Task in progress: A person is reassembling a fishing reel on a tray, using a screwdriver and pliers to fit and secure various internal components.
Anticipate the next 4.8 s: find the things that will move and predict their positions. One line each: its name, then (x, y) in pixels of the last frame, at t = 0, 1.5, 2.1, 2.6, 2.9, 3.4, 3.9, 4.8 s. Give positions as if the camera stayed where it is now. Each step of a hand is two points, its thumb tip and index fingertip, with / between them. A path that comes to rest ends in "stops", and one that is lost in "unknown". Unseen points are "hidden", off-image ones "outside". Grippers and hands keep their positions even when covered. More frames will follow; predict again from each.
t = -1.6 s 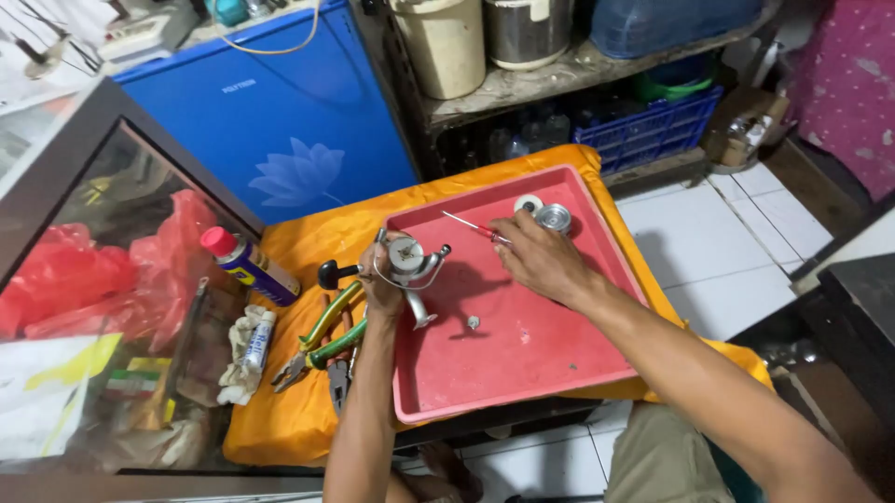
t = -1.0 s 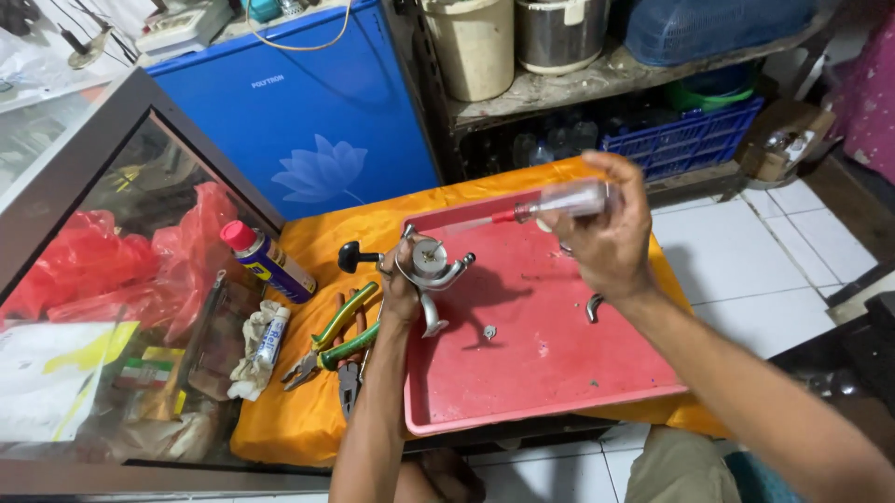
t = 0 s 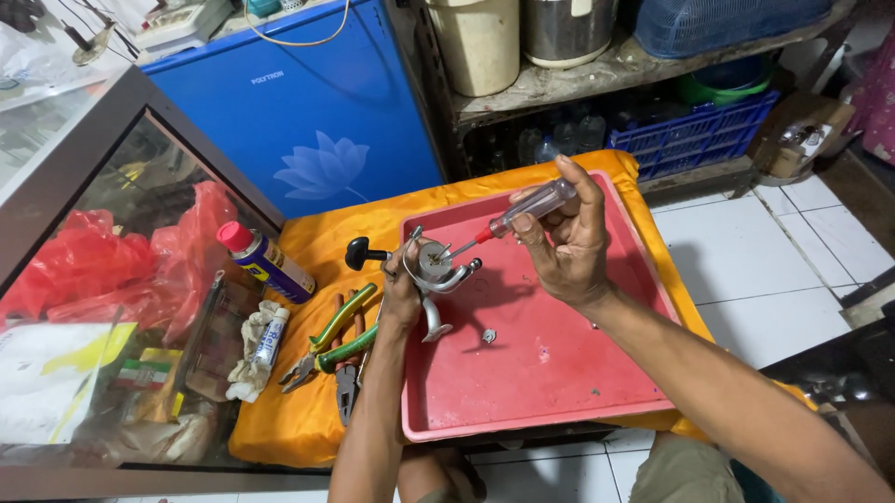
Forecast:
screwdriver with clear and red handle: (503, 224) (513, 227) (515, 229) (505, 234) (506, 238) (506, 241) (496, 245) (498, 264)
left hand: (413, 242)/(435, 254) (420, 242)/(438, 258) (422, 244)/(436, 259) (427, 254)/(435, 272) (431, 250)/(436, 271) (419, 248)/(425, 267) (414, 257)/(415, 274) (432, 268)/(430, 270)
right hand: (521, 218)/(564, 159) (525, 221)/(556, 171) (526, 223)/(556, 172) (532, 222)/(558, 197) (526, 220)/(562, 207) (526, 225)/(555, 209) (514, 227)/(522, 223) (509, 260)/(516, 263)

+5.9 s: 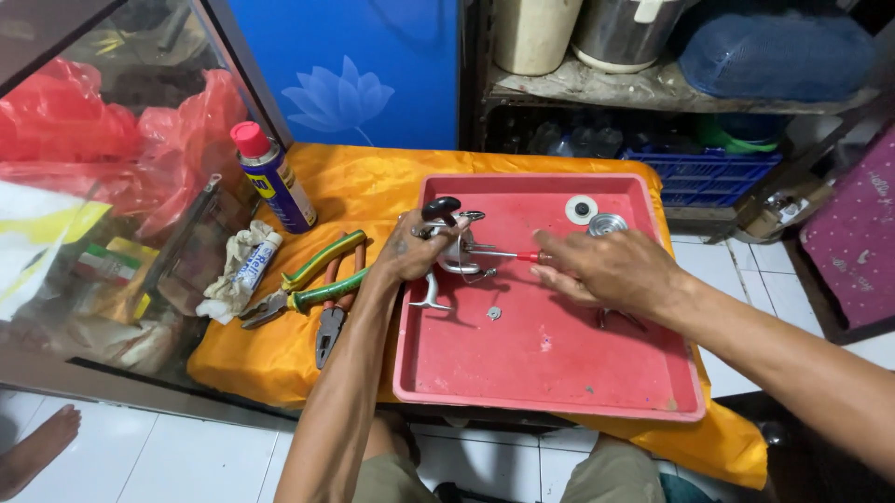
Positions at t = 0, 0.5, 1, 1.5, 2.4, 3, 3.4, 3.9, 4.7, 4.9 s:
screwdriver with clear and red handle: (534, 257) (540, 269) (547, 270) (554, 270) (581, 282) (588, 255) (540, 252) (519, 221) stops
left hand: (468, 226)/(466, 227) (469, 232)/(461, 243) (479, 226)/(460, 245) (468, 235)/(458, 247) (455, 231)/(445, 240) (450, 229)/(435, 245) (447, 228)/(434, 243) (454, 219)/(432, 248) (444, 230)/(438, 248) (444, 233)/(440, 249)
right hand: (544, 276)/(529, 243) (543, 280)/(557, 263) (548, 272)/(571, 268) (549, 274)/(567, 256) (569, 289)/(579, 273) (570, 264)/(568, 237) (530, 269)/(529, 248) (512, 272)/(503, 263) (503, 287)/(508, 288) (502, 290)/(507, 287)

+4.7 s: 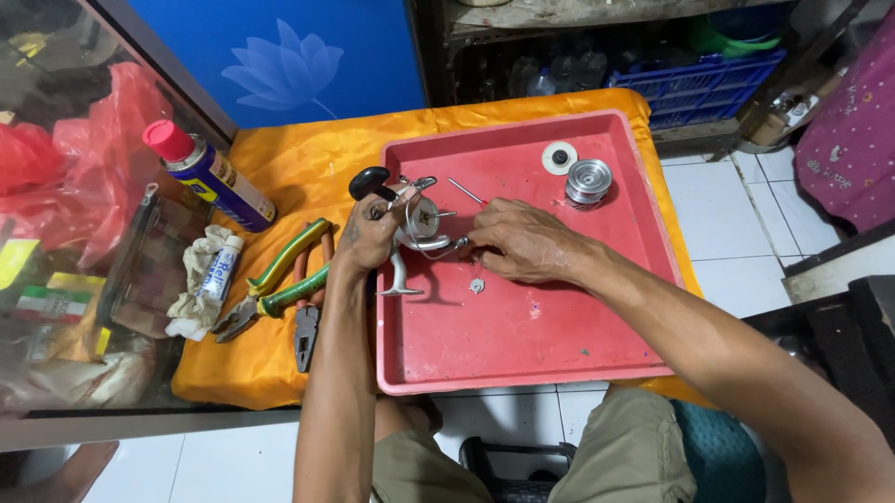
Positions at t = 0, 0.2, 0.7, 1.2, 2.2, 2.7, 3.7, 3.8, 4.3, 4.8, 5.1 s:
silver fishing reel body with black crank knob: (418, 221) (420, 221) (418, 223) (416, 222) (420, 228) (424, 233) stops
left hand: (407, 206)/(406, 225) (408, 209)/(408, 226) (410, 209)/(409, 228) (408, 207)/(403, 231) (416, 210)/(418, 222) (432, 210)/(431, 210) (433, 207)/(418, 231) (429, 203)/(416, 231) (434, 213)/(424, 233) (430, 217)/(426, 231) (436, 210)/(434, 222)
right hand: (479, 259)/(486, 258) (479, 261)/(485, 256) (483, 259)/(487, 255) (478, 247)/(488, 247) (469, 248)/(473, 225) (456, 234)/(447, 224) (452, 231)/(450, 221) (451, 232)/(446, 221) (457, 243)/(453, 227) (462, 246)/(458, 224) (454, 241)/(454, 223)

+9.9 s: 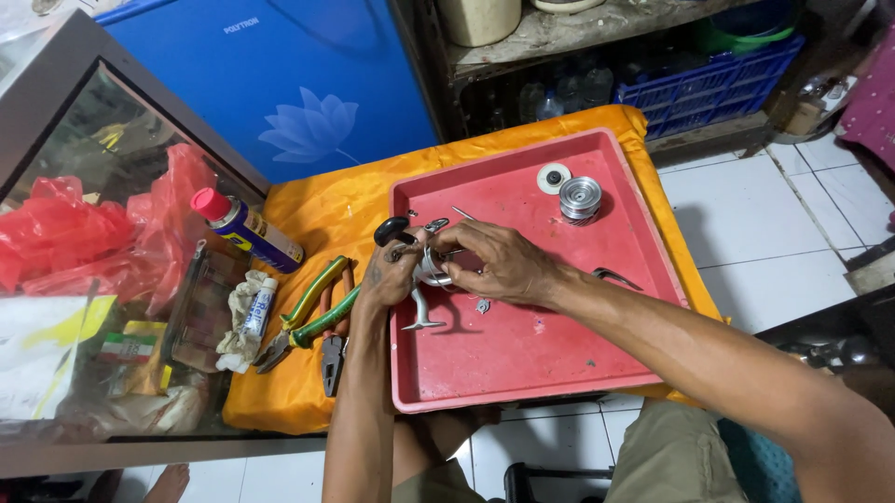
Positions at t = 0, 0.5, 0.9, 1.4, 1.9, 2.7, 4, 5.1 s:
left hand: (426, 237)/(423, 263) (427, 239)/(429, 250) (432, 237)/(431, 248) (430, 234)/(431, 245) (413, 235)/(410, 264) (401, 241)/(407, 230) (384, 221)/(432, 236) (393, 224)/(422, 230)
right hand: (445, 263)/(434, 245) (446, 263)/(438, 244) (448, 262)/(439, 245) (449, 258)/(440, 242) (471, 235)/(457, 218) (473, 287)/(461, 281) (440, 245)/(416, 229) (446, 251)/(419, 230)

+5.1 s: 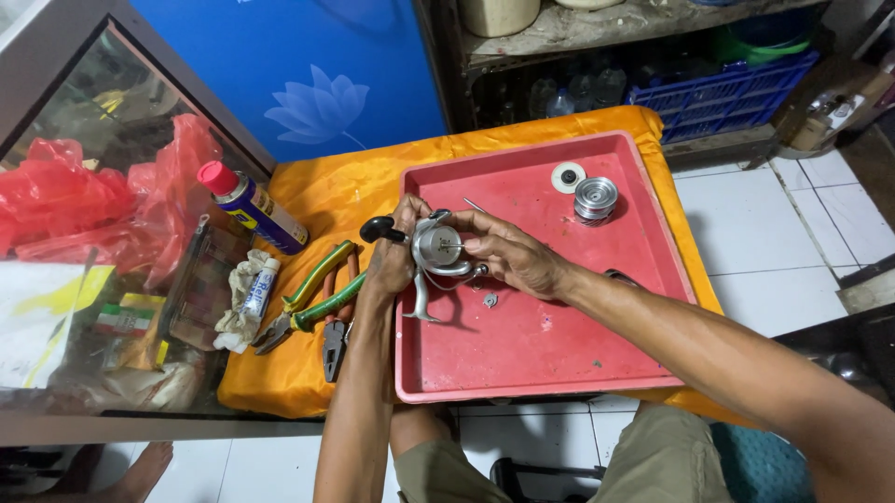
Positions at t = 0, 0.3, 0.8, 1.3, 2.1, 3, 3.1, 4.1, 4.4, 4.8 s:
silver fishing reel body with black crank knob: (438, 247) (440, 246) (439, 248) (434, 252) (448, 256) (441, 255) (427, 259) (446, 221) (443, 207) (446, 207)
left hand: (409, 211)/(436, 220) (415, 210)/(435, 220) (403, 206)/(434, 220) (403, 207)/(435, 227) (420, 222)/(438, 230) (419, 216)/(442, 223) (394, 210)/(427, 212) (465, 255)/(407, 200) (451, 228)/(413, 201) (440, 221)/(426, 186)
right hand: (466, 241)/(436, 219) (469, 232)/(442, 217) (466, 240)/(445, 219) (453, 247)/(431, 209) (429, 294)/(429, 215) (427, 285)/(432, 232) (437, 282)/(422, 217) (450, 258)/(449, 182) (463, 231)/(450, 172) (460, 229)/(454, 170)

